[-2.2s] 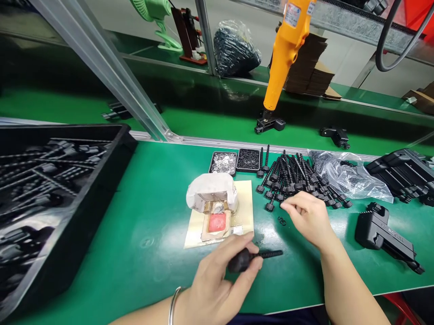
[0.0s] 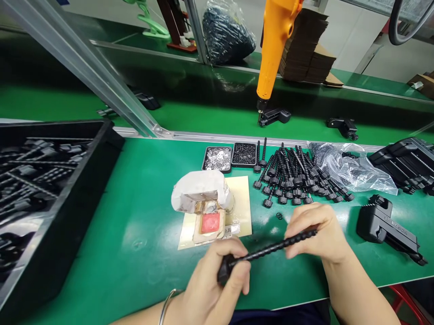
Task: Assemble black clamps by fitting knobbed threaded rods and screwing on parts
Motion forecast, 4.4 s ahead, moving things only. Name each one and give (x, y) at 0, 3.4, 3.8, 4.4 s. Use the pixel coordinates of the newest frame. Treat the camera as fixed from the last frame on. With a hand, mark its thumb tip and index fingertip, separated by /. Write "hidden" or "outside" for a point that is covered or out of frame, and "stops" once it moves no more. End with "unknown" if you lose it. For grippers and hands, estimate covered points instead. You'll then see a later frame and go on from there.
black knobbed threaded rod: (264, 252) outside outside outside
left hand: (243, 260)/(248, 261) outside outside/(279, 320) (247, 288)/(259, 277)

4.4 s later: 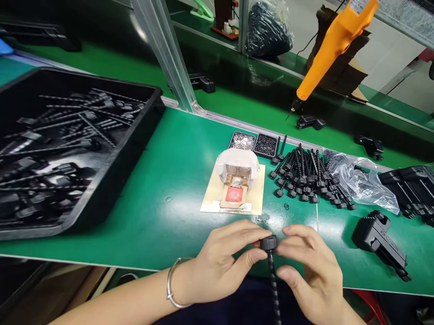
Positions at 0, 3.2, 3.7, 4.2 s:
black knobbed threaded rod: (273, 275) outside (356, 292) outside
black plastic clamp body: hidden (229, 272) (239, 269) (269, 264)
left hand: (262, 248)/(276, 240) (200, 283)/(218, 235) (202, 254)/(225, 232) (271, 280)/(262, 232)
right hand: (277, 267)/(275, 245) outside (382, 303)/(374, 302) (294, 293)/(332, 319)

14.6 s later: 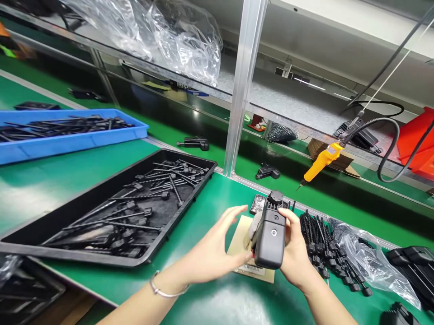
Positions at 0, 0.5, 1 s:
black plastic clamp body: (271, 235) (274, 244) (278, 246)
left hand: (252, 250)/(250, 207) (273, 251)/(277, 227) (272, 267)/(278, 242)
right hand: (265, 243)/(278, 213) (279, 255)/(278, 220) (253, 196)/(257, 200)

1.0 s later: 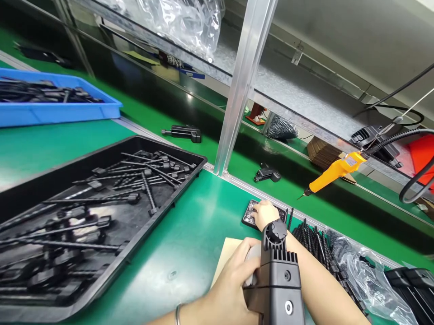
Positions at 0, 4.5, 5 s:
black plastic clamp body: (278, 280) (350, 314) (315, 315)
left hand: (269, 309)/(279, 275) (267, 291)/(293, 316) unknown

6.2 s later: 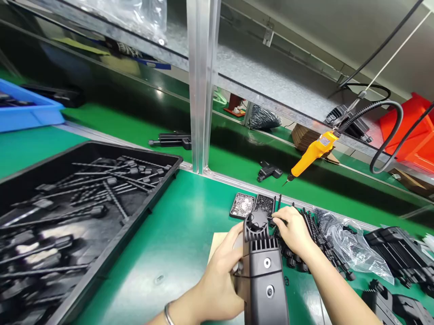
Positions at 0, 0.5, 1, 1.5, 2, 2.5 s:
black plastic clamp body: (263, 274) (263, 273) (265, 272) (264, 272) (268, 273) (273, 273)
left hand: (264, 284)/(271, 242) (260, 285)/(268, 257) (259, 286)/(271, 236) (258, 284)/(269, 252) (261, 277)/(268, 254) (260, 274)/(265, 256)
right hand: (275, 219)/(271, 220) (262, 212)/(265, 209) unknown

